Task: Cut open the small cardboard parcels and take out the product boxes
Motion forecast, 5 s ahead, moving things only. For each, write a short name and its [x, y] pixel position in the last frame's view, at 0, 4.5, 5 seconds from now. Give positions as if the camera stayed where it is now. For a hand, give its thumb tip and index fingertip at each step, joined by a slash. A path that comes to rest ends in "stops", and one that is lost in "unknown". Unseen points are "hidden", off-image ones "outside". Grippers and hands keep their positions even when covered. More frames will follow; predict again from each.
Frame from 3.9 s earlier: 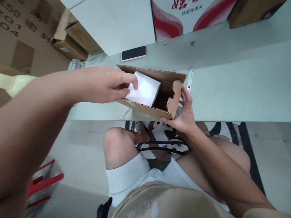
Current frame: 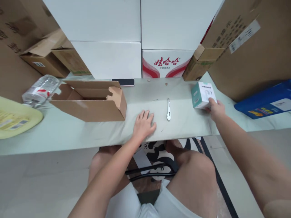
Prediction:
left hand: [154, 123]/[153, 114] [60, 54]/[55, 49] [66, 48]/[55, 52]

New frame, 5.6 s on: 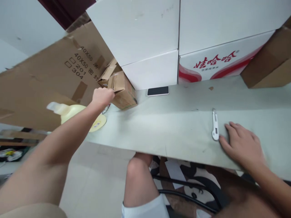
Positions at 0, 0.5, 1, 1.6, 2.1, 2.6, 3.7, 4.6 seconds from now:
taped brown cardboard parcel: [123, 90] [142, 113] [142, 116] [142, 116] [142, 116] [142, 116] [174, 119] [183, 128]
white utility knife: [215, 125] [215, 125] [215, 125] [215, 125] [215, 125] [215, 125] [222, 123] [182, 142]
left hand: [119, 93]/[113, 99] [158, 129]/[154, 127] [158, 149]/[160, 151] [161, 142]/[162, 143] [162, 143]/[163, 143] [118, 123]/[122, 125] [141, 127]/[146, 118] [152, 134]/[154, 115]
right hand: [221, 134]/[224, 126] [212, 158]/[207, 150] outside outside outside [168, 132]/[168, 129] [223, 123]/[223, 115] [172, 138]/[171, 134]

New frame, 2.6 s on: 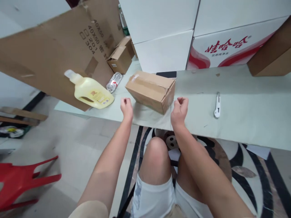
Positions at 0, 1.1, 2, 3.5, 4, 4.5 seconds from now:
taped brown cardboard parcel: [151, 91] [181, 94] [190, 98] stops
white utility knife: [217, 105] [224, 98] [196, 90] [195, 94] [194, 93] [193, 91]
left hand: [128, 97]/[131, 100] [154, 94]/[157, 90] [164, 99]/[165, 86] [164, 101]/[165, 89] stops
right hand: [176, 102]/[176, 101] [225, 97]/[226, 92] [186, 92]/[184, 91] [183, 96]/[179, 96] [183, 94]/[181, 94] [183, 92]/[187, 89]

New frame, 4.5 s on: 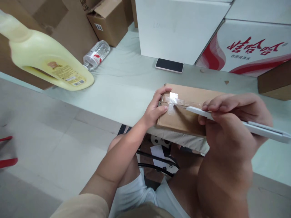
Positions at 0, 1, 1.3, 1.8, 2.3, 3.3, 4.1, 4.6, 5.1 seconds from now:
taped brown cardboard parcel: [199, 110] [198, 110] [201, 110] [201, 110] [200, 110] [186, 111] [188, 107] [184, 107] [179, 100]
white utility knife: [236, 123] [234, 123] [234, 127] [239, 123] [260, 126] hidden hidden [227, 125] [227, 125]
white Super Meal box: hidden hidden hidden hidden hidden [205, 108] [224, 127] [206, 123] [203, 102]
left hand: [168, 109]/[171, 90] [167, 109]/[171, 92] [167, 108]/[171, 91] [168, 109]/[171, 91] [165, 109]/[165, 85] [172, 98]/[154, 105] [163, 91]/[162, 93] [211, 126]/[217, 103] [197, 112]/[213, 89]
right hand: [207, 112]/[222, 113] [200, 114]/[208, 113] [196, 116]/[192, 119] [206, 108]/[208, 115] [253, 118]/[252, 117] [266, 124]/[255, 126] outside/[264, 146] outside/[264, 149] [286, 137]/[268, 122]

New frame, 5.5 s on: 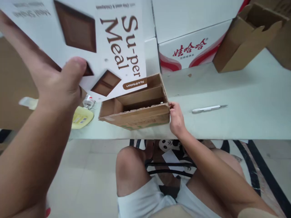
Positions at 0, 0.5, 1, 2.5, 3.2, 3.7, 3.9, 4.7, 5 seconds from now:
taped brown cardboard parcel: [135, 108] [74, 118] [100, 111] stops
white Super Meal box: [148, 98] [120, 88] [179, 106] [162, 84] [169, 44] [250, 78] [250, 75] hidden hidden
right hand: [171, 108]/[165, 105] [159, 123]/[149, 107] [204, 103]/[185, 105] [169, 96]/[175, 86] [182, 74]/[186, 62] [268, 85]/[278, 88] [264, 84]/[270, 88] unknown

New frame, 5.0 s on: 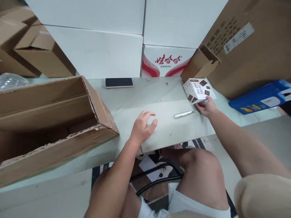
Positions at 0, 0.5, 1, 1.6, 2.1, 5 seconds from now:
white Super Meal box: hidden [199, 89] [202, 90] [200, 85] [197, 80] [198, 75]
left hand: [155, 119]/[156, 117] [157, 120]/[157, 118] [156, 120]/[156, 118] [158, 120]/[158, 121] [159, 125]/[151, 127] [160, 137]/[157, 144]

